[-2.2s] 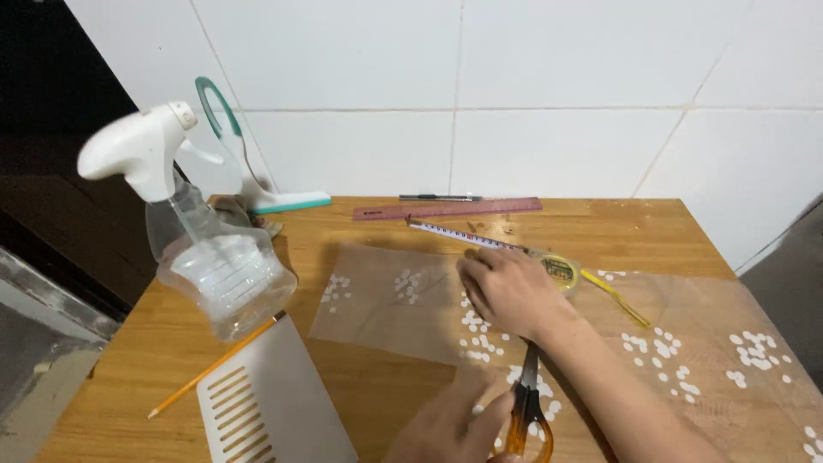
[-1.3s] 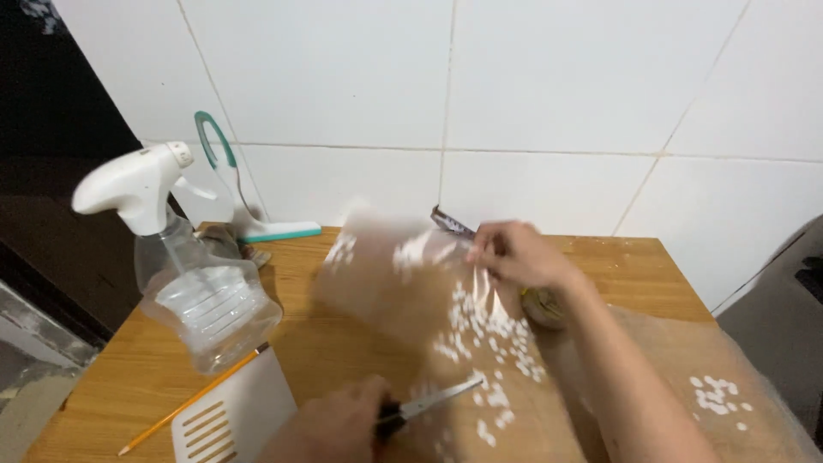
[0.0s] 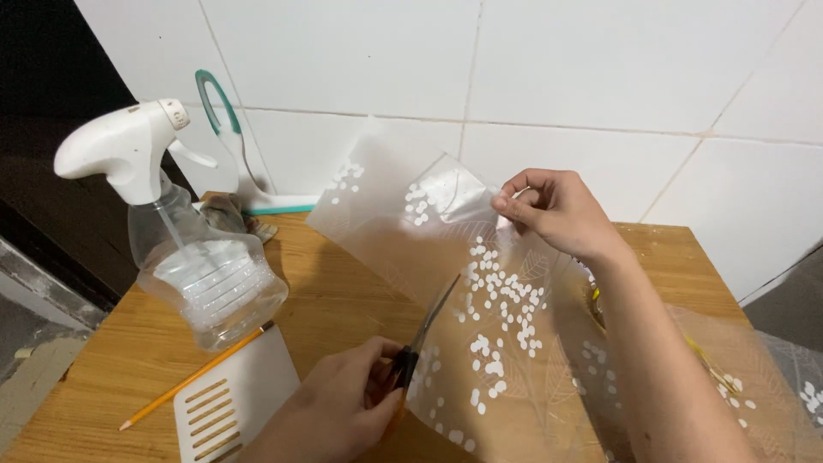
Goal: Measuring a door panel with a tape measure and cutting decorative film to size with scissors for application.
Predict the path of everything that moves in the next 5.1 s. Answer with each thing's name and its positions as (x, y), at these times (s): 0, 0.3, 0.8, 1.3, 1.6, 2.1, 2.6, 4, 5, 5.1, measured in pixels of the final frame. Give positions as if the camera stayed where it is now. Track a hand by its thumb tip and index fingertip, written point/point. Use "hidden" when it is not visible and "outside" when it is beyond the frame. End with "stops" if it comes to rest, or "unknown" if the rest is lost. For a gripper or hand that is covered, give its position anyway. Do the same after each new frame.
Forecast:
orange-handled scissors: (409, 358) (409, 352) (405, 353) (407, 349) (414, 342) (418, 337) (421, 332) (434, 305) (429, 300) (430, 297)
large frosted floral film sheet: (534, 354) (531, 352) (533, 356) (532, 358) (535, 359) (538, 362) (533, 368) (536, 373) (545, 381) (544, 380)
left hand: (403, 395)/(412, 366) (404, 393)/(407, 363) (393, 393)/(404, 361) (394, 386)/(403, 359) (407, 377)/(409, 355) (407, 371)/(413, 348) (416, 361)/(421, 345) (424, 334)/(422, 319) (423, 326)/(426, 306) (425, 326)/(430, 306)
right hand: (494, 205)/(500, 209) (499, 202)/(499, 205) (498, 202)/(497, 205) (498, 204)/(496, 207) (497, 204)/(494, 209) (494, 204)/(493, 210) (490, 205)/(489, 213) (482, 212)/(481, 215) (483, 207)/(469, 208) (483, 209)/(468, 208)

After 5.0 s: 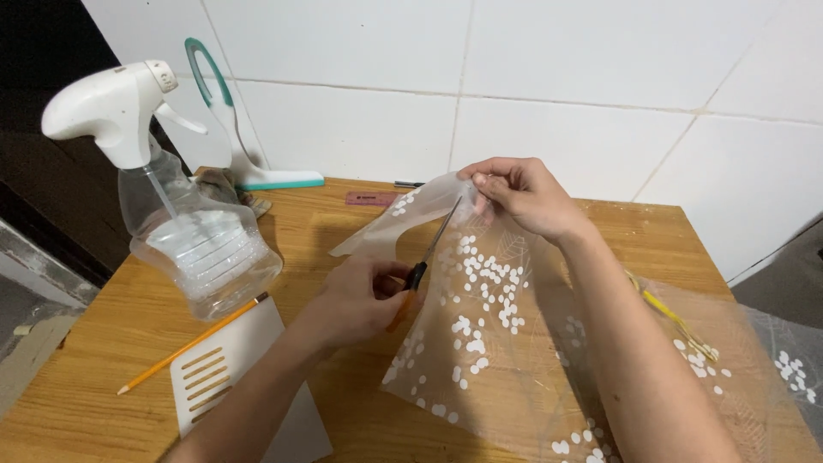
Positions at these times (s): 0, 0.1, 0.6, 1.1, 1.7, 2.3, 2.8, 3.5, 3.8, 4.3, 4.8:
orange-handled scissors: (419, 270) (420, 267) (421, 263) (424, 256) (430, 249) (410, 229) (346, 189) (323, 189) (343, 213) (314, 199) (368, 216)
large frosted floral film sheet: (525, 337) (524, 336) (528, 338) (528, 339) (532, 339) (517, 356) stops
small square of frosted floral film: hidden hidden hidden hidden hidden (406, 214) (395, 220) (447, 213) (466, 256) (456, 247) (498, 216)
left hand: (412, 294)/(416, 276) (414, 293)/(420, 275) (418, 289)/(422, 269) (421, 281)/(423, 262) (428, 272)/(430, 256) (405, 259)/(415, 233) (365, 220)/(352, 184) (343, 196)/(321, 171) (396, 235)/(367, 203) (369, 214)/(344, 196) (413, 246)/(391, 215)
right hand: (474, 178)/(460, 179) (474, 180)/(460, 180) (476, 180)/(458, 175) (475, 183)/(457, 175) (473, 187)/(454, 175) (469, 185)/(476, 140) (423, 241)/(417, 231) (528, 181)/(510, 175) (524, 271)/(541, 233) (488, 309)/(475, 281) (498, 281)/(489, 253)

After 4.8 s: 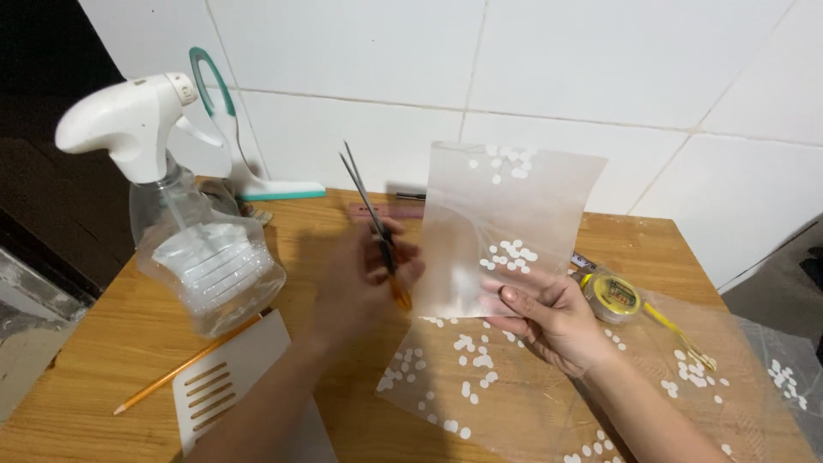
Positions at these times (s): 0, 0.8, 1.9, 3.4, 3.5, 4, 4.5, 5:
orange-handled scissors: (379, 231) (432, 277) (448, 290) stops
small square of frosted floral film: (504, 231) (560, 218) (579, 196) (579, 199) (578, 200) (573, 199) (569, 201) (563, 205)
left hand: (425, 262)/(401, 231) (445, 313)/(445, 280) (452, 324)/(448, 304) (447, 321)/(443, 307) (449, 322)/(442, 306) stops
right hand: (505, 295)/(495, 268) (553, 259)/(547, 244) (558, 259)/(559, 248) (553, 264)/(559, 254) (551, 264)/(552, 249) (553, 264)/(565, 262) (550, 265)/(564, 256) (542, 271)/(556, 263)

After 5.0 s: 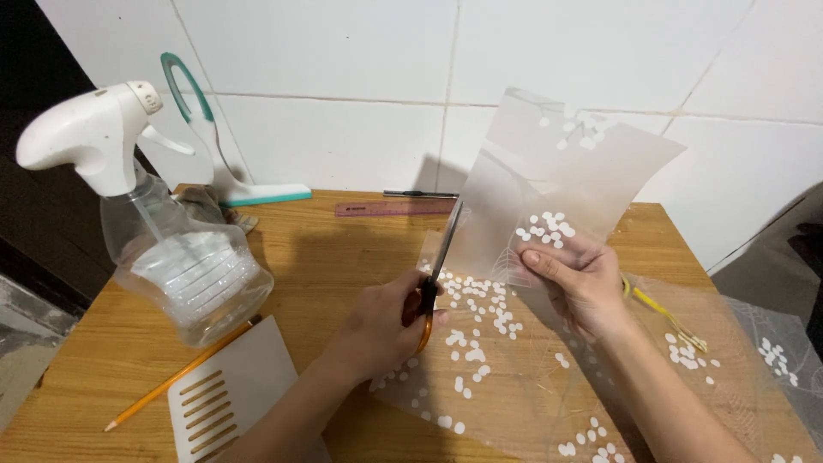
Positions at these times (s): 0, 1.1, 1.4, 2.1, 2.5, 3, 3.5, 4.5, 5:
orange-handled scissors: (432, 282) (428, 280) (427, 278) (422, 273) (421, 270) (421, 270) (416, 267) (410, 260) (405, 258)
small square of frosted floral film: (548, 193) (531, 205) (527, 208) (517, 217) (515, 218) (512, 220) (504, 226) (491, 235) (488, 242)
left hand: (443, 315)/(435, 298) (444, 305)/(437, 285) (444, 305)/(433, 286) (442, 301)/(430, 283) (441, 298)/(427, 283) (442, 297)/(426, 279) (440, 295)/(426, 273) (436, 284)/(419, 269) (430, 280)/(412, 263)
right hand: (530, 260)/(543, 252) (516, 267)/(521, 247) (514, 269)/(519, 250) (503, 275)/(508, 259) (501, 280)/(504, 259) (496, 279)/(501, 265) (493, 288)/(497, 267) (480, 291)/(482, 276) (477, 296)/(479, 276)

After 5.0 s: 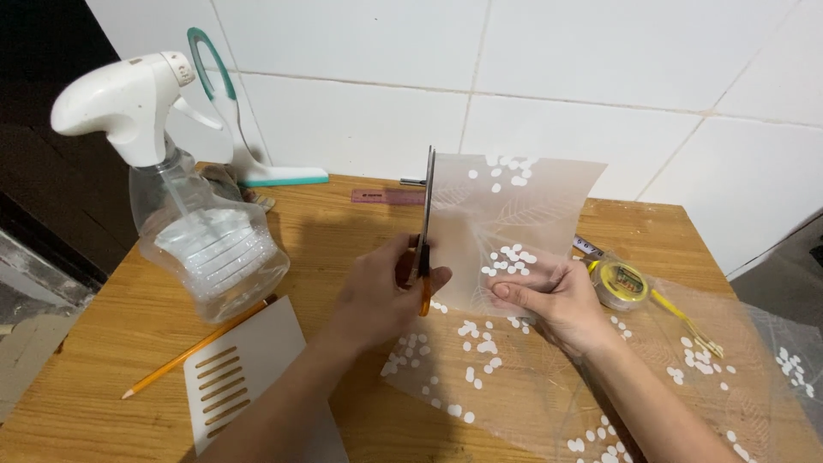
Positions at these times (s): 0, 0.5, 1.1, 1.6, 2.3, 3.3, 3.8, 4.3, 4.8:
orange-handled scissors: (424, 246) (420, 241) (417, 236) (395, 221) (357, 210) (384, 222) (342, 202) (375, 219) (390, 238)
small square of frosted floral film: (508, 234) (503, 236) (497, 233) (495, 234) (473, 233) (480, 266) (508, 238) (491, 246) (482, 257)
thin translucent film strip: hidden hidden (363, 317) (370, 310) (342, 306) (352, 303) (330, 292) (345, 305) (351, 319)
left hand: (449, 269)/(430, 251) (447, 266)/(429, 252) (440, 259)/(427, 244) (414, 244)/(408, 223) (397, 229)/(383, 204) (417, 251)/(400, 218) (370, 209)/(367, 195) (411, 255)/(382, 212) (397, 236)/(381, 211)
right hand: (494, 287)/(496, 268) (492, 292)/(493, 272) (495, 291)/(497, 269) (504, 284)/(499, 258) (519, 264)/(520, 235) (519, 254)/(523, 227) (550, 246)/(552, 234) (537, 266)/(520, 273) (565, 253)/(521, 232)

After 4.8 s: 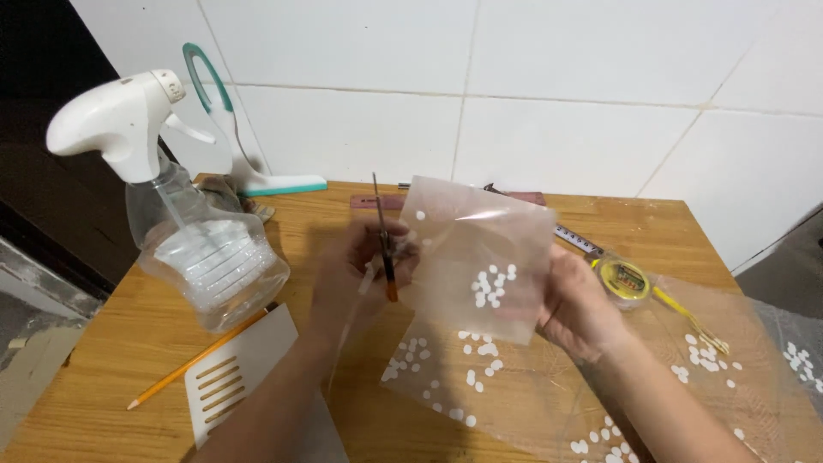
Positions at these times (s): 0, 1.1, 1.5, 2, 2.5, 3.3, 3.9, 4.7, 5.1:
orange-handled scissors: (386, 244) (384, 237) (344, 217) (396, 242) (353, 221) (376, 237) (345, 228) (400, 255) (420, 269)
small square of frosted floral film: (478, 260) (488, 278) (513, 241) (523, 237) (531, 220) (506, 289) (484, 248) (537, 237) (521, 240)
thin translucent film strip: (345, 328) (358, 319) (337, 329) (359, 343) (381, 357) stops
left hand: (393, 242)/(377, 217) (419, 251)/(401, 229) (372, 217)/(370, 200) (434, 265)/(417, 238) (396, 234)/(378, 216) (422, 255)/(409, 231) (401, 241)/(377, 217) (440, 276)/(420, 246) (449, 293)/(440, 254)
right hand: (562, 253)/(518, 233) (500, 287)/(509, 260) (526, 256)/(534, 248) (538, 255)/(538, 242) (545, 248)/(550, 235) (535, 274)/(525, 286) (558, 262)/(555, 214) (577, 239)/(570, 229) (534, 253)/(544, 228)

